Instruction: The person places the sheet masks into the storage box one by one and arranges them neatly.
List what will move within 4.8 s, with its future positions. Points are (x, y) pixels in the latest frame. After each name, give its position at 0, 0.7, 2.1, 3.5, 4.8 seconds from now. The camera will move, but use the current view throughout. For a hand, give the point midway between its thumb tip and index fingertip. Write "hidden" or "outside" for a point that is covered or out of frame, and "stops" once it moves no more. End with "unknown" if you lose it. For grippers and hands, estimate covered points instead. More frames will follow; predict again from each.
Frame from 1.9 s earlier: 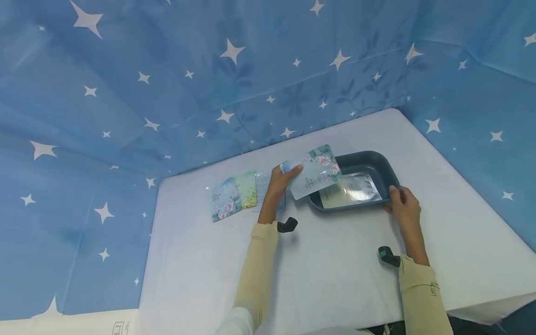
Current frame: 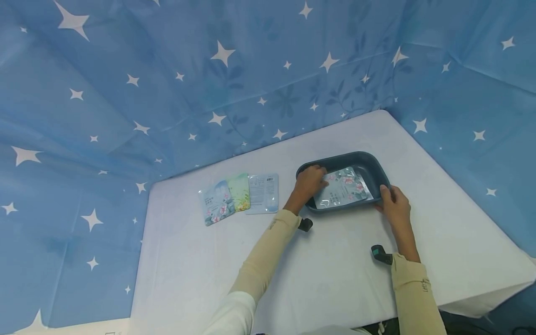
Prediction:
left hand: (332, 178) (333, 175) (277, 185) (219, 204) (213, 205)

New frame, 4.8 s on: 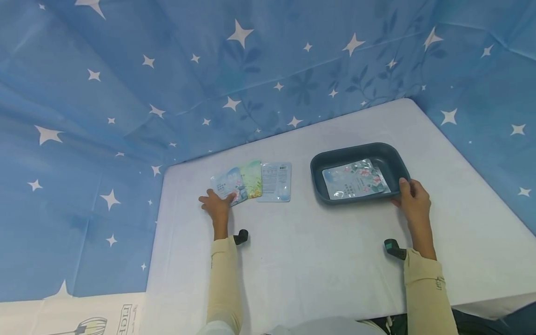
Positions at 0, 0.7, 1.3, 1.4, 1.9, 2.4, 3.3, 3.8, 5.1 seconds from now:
light blue sheet mask packet with pink flowers: (229, 187) (229, 187) (229, 186) (228, 186) (228, 184) (238, 179) (284, 180) (312, 173) (336, 167)
left hand: (226, 193) (219, 194) (220, 193) (220, 192) (220, 188) (229, 182) (272, 176) (300, 166) (335, 156)

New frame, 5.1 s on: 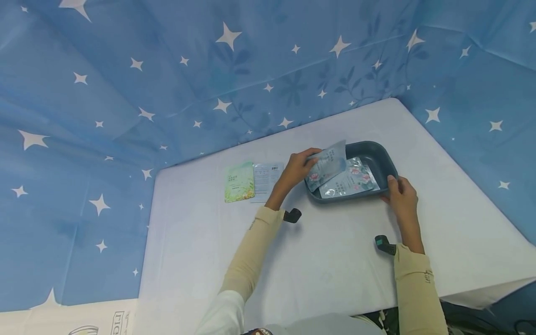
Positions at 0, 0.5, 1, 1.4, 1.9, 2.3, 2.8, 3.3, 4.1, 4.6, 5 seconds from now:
light blue sheet mask packet with pink flowers: (326, 166) (324, 165) (329, 168) (336, 172) (342, 176) stops
left hand: (325, 155) (319, 154) (323, 157) (329, 164) (332, 167) (332, 168) (336, 166) (330, 161) (316, 155) (287, 158) (254, 166)

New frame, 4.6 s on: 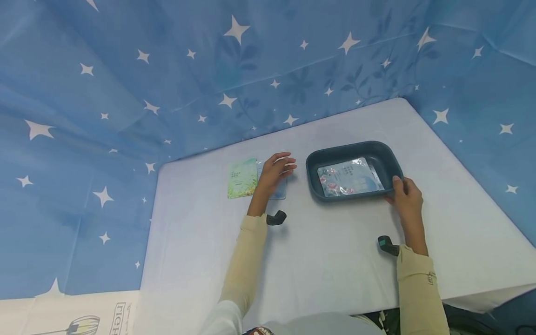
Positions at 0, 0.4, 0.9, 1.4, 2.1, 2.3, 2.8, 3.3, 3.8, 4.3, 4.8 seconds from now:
left hand: (292, 156) (258, 163) (231, 176) (228, 179) (238, 180) (239, 180) (240, 182) (238, 182) (235, 181) (233, 183) (231, 184)

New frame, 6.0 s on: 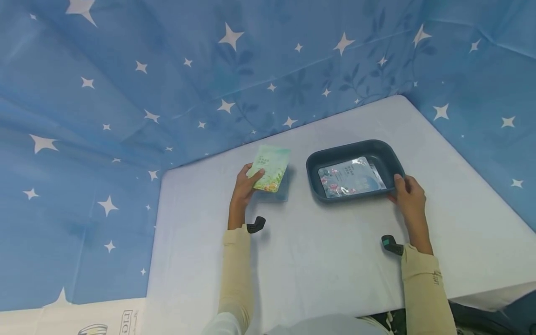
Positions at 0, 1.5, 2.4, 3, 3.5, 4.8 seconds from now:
green and yellow sheet mask packet: (269, 168) (324, 167) (335, 169) (340, 173) (347, 178) (347, 179)
left hand: (265, 168) (317, 163) (328, 158) (326, 162) (331, 166) (323, 165)

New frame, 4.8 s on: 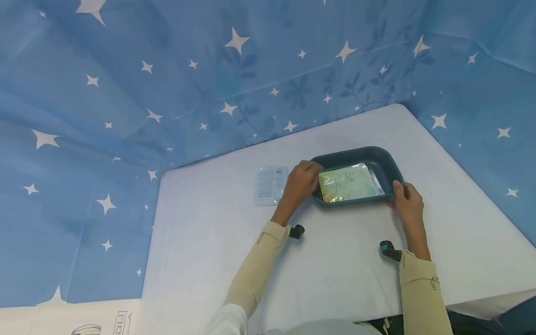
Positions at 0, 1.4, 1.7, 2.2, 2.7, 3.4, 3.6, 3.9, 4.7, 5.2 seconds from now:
pale blue sheet mask packet with printed text: (271, 186) (271, 186) (271, 186) (271, 185) (270, 186) (266, 185) (265, 186) (263, 186) (269, 182) (286, 171)
left hand: (324, 169) (266, 178) (265, 181) (266, 185) (265, 183) (264, 186) (263, 186) (262, 187) (265, 182) (283, 172)

